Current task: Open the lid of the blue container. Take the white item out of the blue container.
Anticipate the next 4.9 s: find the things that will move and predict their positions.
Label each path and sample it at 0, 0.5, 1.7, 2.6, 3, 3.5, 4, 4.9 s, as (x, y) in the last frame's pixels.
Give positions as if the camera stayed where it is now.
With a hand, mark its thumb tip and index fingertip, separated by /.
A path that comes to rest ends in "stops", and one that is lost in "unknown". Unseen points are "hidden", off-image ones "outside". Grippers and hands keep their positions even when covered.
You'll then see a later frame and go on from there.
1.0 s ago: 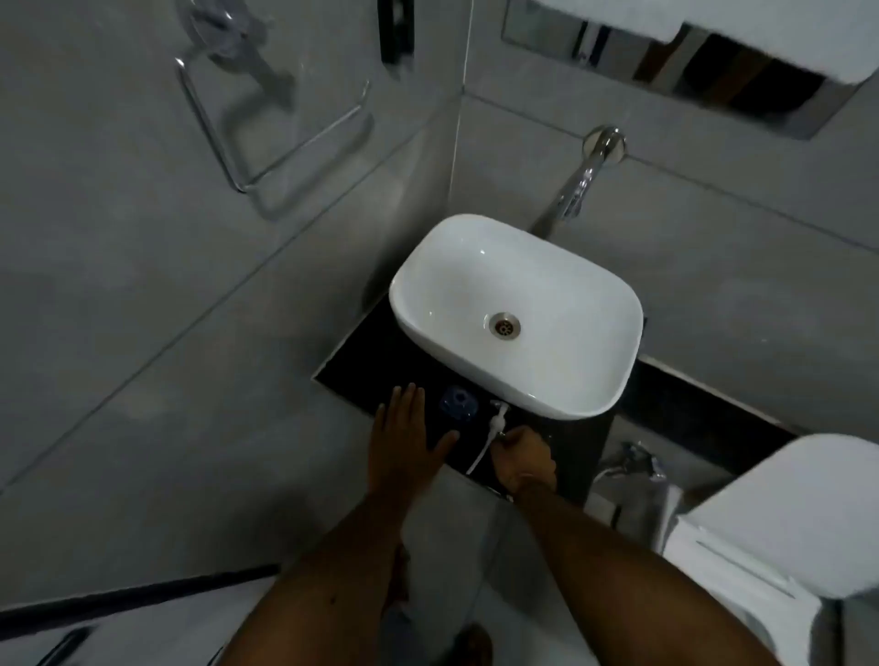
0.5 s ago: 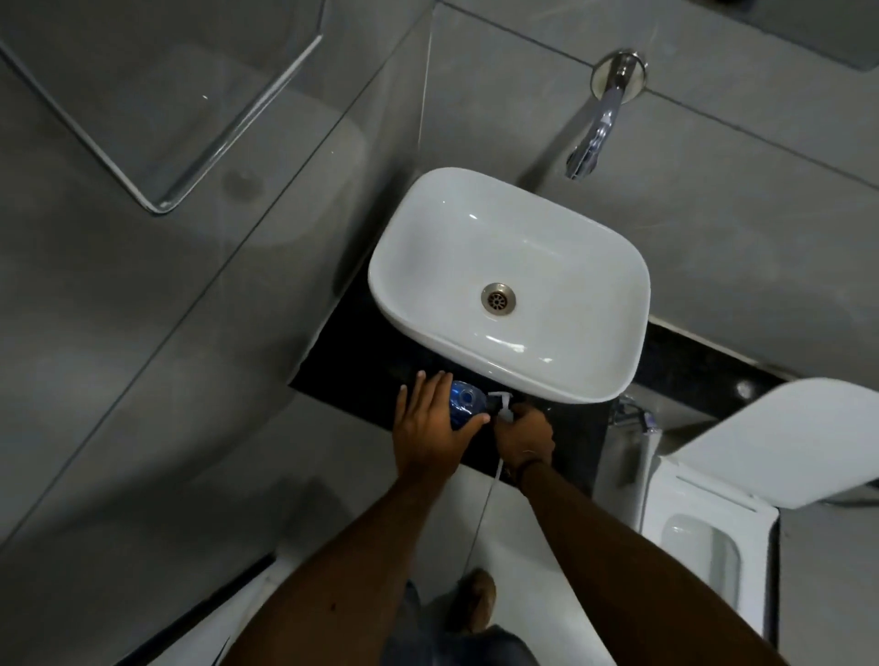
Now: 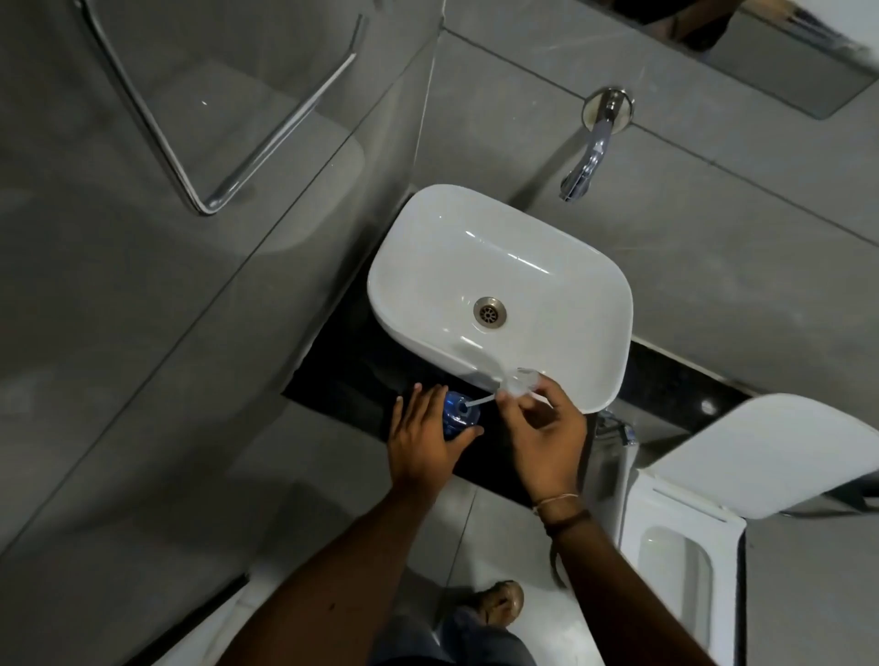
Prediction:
blue soap bottle: (457, 413) (454, 413) (455, 410) (455, 412) (454, 412) (458, 416) (428, 398) (341, 361)
white pump top with tube: (515, 387) (466, 408) (472, 405) (466, 407) (466, 408) (467, 407) (435, 389) (341, 349)
left hand: (479, 428)/(439, 391) (459, 421)/(440, 394) (457, 425)/(440, 394) (465, 428)/(440, 391) (461, 428)/(441, 394) (478, 430)/(440, 387) (445, 409)/(408, 369) (359, 372)/(321, 331)
right hand: (503, 396)/(515, 379) (459, 417)/(459, 394) (450, 417)/(467, 404) (467, 430)/(475, 390) (458, 425)/(473, 394) (480, 417)/(470, 413) (449, 402)/(439, 398) (363, 358)/(354, 362)

